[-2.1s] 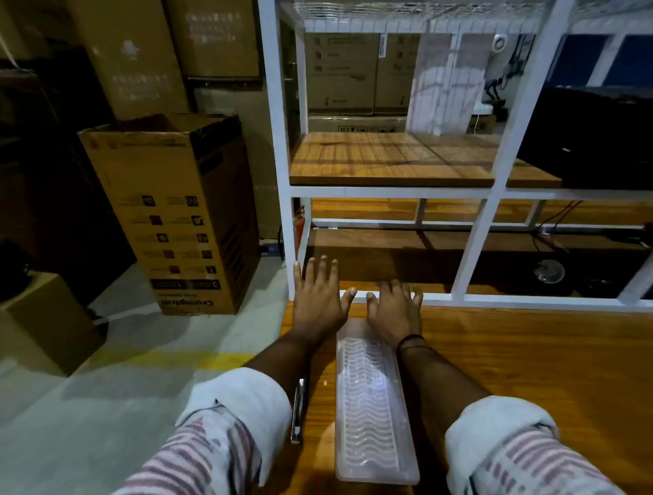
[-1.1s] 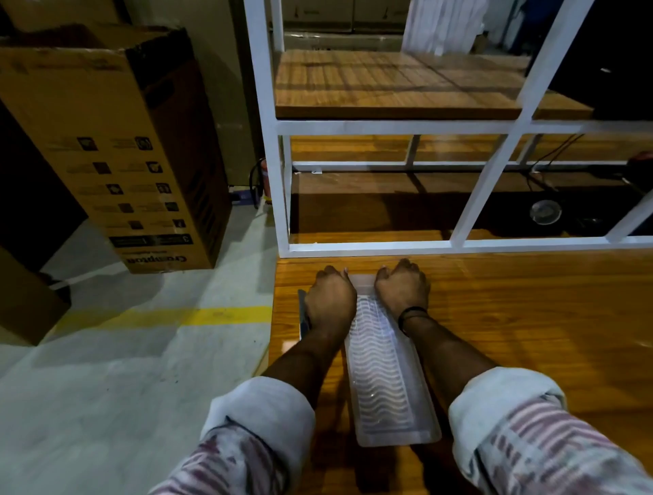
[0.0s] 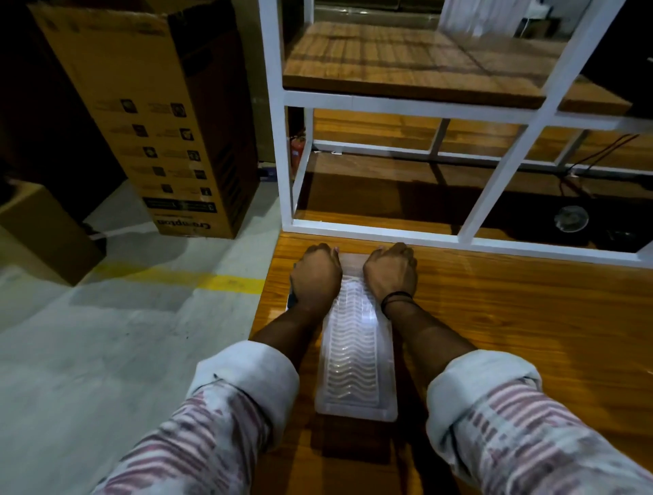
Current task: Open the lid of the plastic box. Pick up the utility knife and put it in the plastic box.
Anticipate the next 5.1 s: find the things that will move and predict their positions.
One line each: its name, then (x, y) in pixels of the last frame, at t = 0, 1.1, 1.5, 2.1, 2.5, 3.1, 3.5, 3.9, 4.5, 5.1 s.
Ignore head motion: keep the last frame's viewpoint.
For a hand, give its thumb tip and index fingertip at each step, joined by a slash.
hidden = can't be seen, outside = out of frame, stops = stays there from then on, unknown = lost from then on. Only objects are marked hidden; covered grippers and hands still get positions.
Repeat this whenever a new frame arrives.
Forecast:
clear plastic lid: (357, 332) (357, 332) (357, 332) (357, 332) (364, 332) (366, 331) (379, 326) (423, 321) (429, 335) (425, 338)
left hand: (334, 244)/(329, 258) (316, 290)/(332, 306) (309, 286)/(334, 304) (322, 293)/(342, 309) (329, 286)/(335, 294) (326, 286)/(342, 297) (335, 302)/(347, 300) (337, 313)/(340, 289) (337, 309)/(336, 288) (340, 306)/(339, 290)
right hand: (381, 248)/(399, 251) (334, 316)/(351, 301) (319, 315)/(349, 282) (319, 335)/(347, 305) (321, 327)/(352, 287) (322, 317)/(356, 280) (346, 295)/(367, 278) (431, 276)/(413, 278) (446, 316)/(448, 299) (401, 336)/(408, 309)

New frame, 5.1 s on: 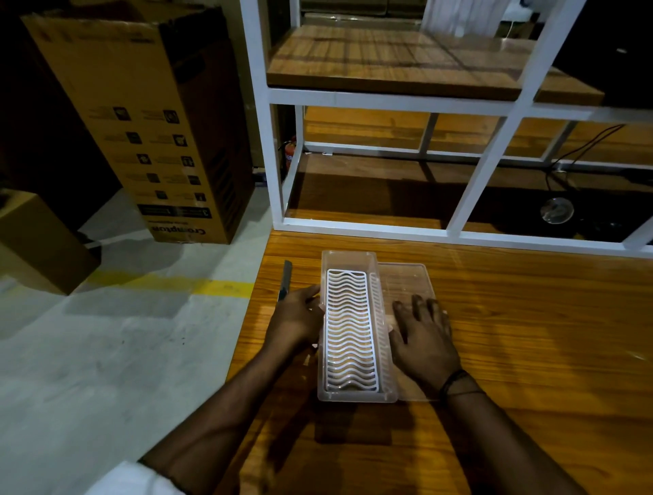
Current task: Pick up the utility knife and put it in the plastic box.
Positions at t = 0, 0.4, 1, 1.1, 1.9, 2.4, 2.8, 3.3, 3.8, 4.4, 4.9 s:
silver utility knife: (283, 293) (283, 293) (282, 307) (282, 307) (282, 313) (287, 307) (303, 274) (321, 274) (335, 271) (342, 269) (345, 272)
left hand: (328, 298)/(328, 283) (318, 300)/(318, 289) (291, 319)/(269, 315) (286, 319)/(270, 318) (289, 320)/(276, 324) (293, 314)/(280, 312) (308, 284)/(295, 281) (326, 286)/(314, 280) (343, 308)/(328, 270) (342, 342)/(338, 260) (343, 340)/(338, 262)
right hand: (391, 328)/(398, 302) (400, 323)/(405, 298) (391, 307)/(394, 286) (392, 309)/(396, 288) (391, 312)/(395, 290) (395, 303)/(395, 282) (353, 255)/(349, 245) (326, 239)/(321, 248) (338, 237)/(336, 239) (345, 238)/(343, 233) (350, 248)/(345, 243)

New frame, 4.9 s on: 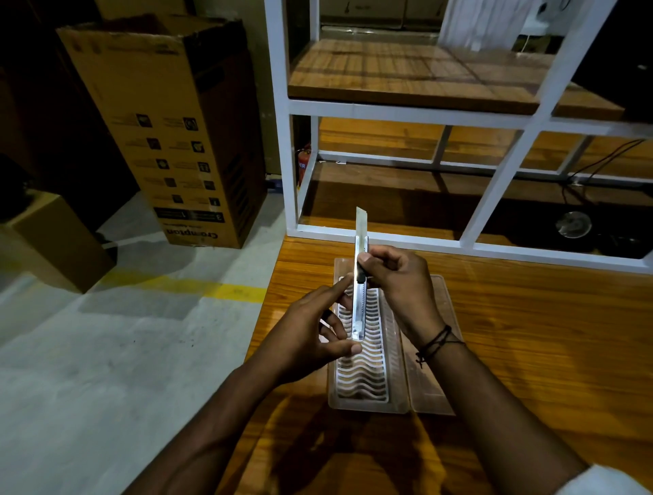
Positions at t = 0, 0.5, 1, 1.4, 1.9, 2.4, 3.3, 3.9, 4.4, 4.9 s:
silver utility knife: (359, 280) (358, 276) (356, 276) (356, 272) (356, 272) (356, 272) (357, 315) (353, 323) stops
left hand: (355, 347)/(353, 269) (355, 340)/(352, 266) (356, 337)/(349, 265) (355, 328)/(347, 260) (356, 328)/(350, 264) (346, 284)/(347, 273) (340, 307)/(329, 287) (335, 318)/(332, 300) stops
right hand: (365, 256)/(359, 250) (362, 264)/(359, 257) (360, 271)/(357, 261) (359, 277)/(357, 266) (360, 285)/(354, 276) (358, 293)/(354, 283) (360, 329)/(362, 328) (353, 340)/(353, 329) (353, 347)/(355, 336) (355, 347)/(357, 339)

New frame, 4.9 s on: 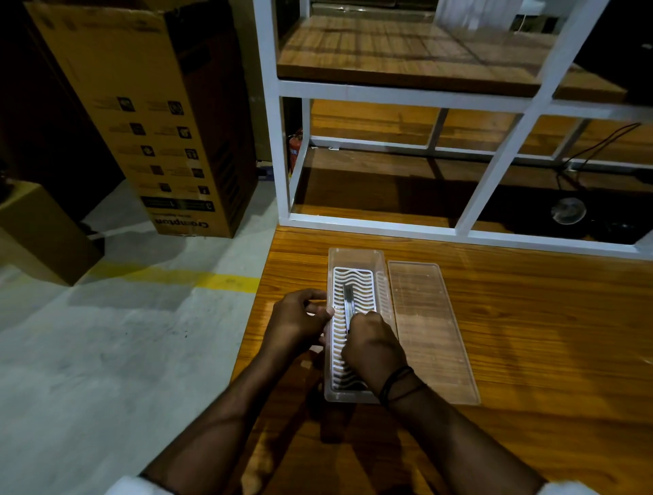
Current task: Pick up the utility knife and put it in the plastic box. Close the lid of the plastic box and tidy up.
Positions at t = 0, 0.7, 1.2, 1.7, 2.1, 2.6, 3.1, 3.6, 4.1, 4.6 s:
clear plastic lid: (428, 328) (428, 329) (434, 322) (393, 297) (365, 319) (362, 321) (361, 313) stops
left hand: (331, 309)/(327, 294) (330, 307)/(330, 304) (332, 304)/(331, 305) (333, 304)/(331, 304) (328, 308)/(339, 304) (329, 302)/(337, 308) (332, 310)/(332, 309) (340, 336)/(333, 281) (340, 290)/(336, 252) (323, 300)/(336, 241)
right hand: (350, 339)/(352, 330) (421, 335)/(457, 326) (433, 315)/(427, 310) (374, 289)/(378, 269) (341, 321)/(365, 288) (345, 327)/(365, 291) (344, 314)/(364, 283) (344, 314)/(361, 284) (360, 275)/(371, 260) (358, 275)/(375, 248)

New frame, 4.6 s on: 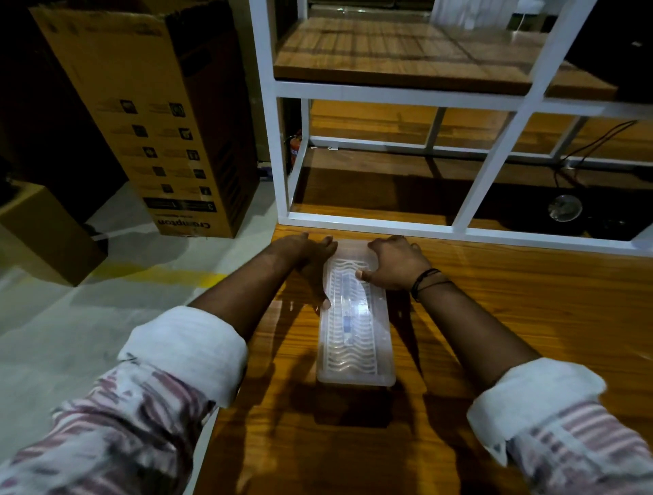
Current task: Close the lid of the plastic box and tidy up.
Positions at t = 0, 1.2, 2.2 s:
left hand: (320, 296)/(334, 239) (316, 327)/(329, 279) (318, 351)/(334, 271)
right hand: (355, 271)/(371, 245) (382, 334)/(377, 296) (388, 353)/(369, 288)

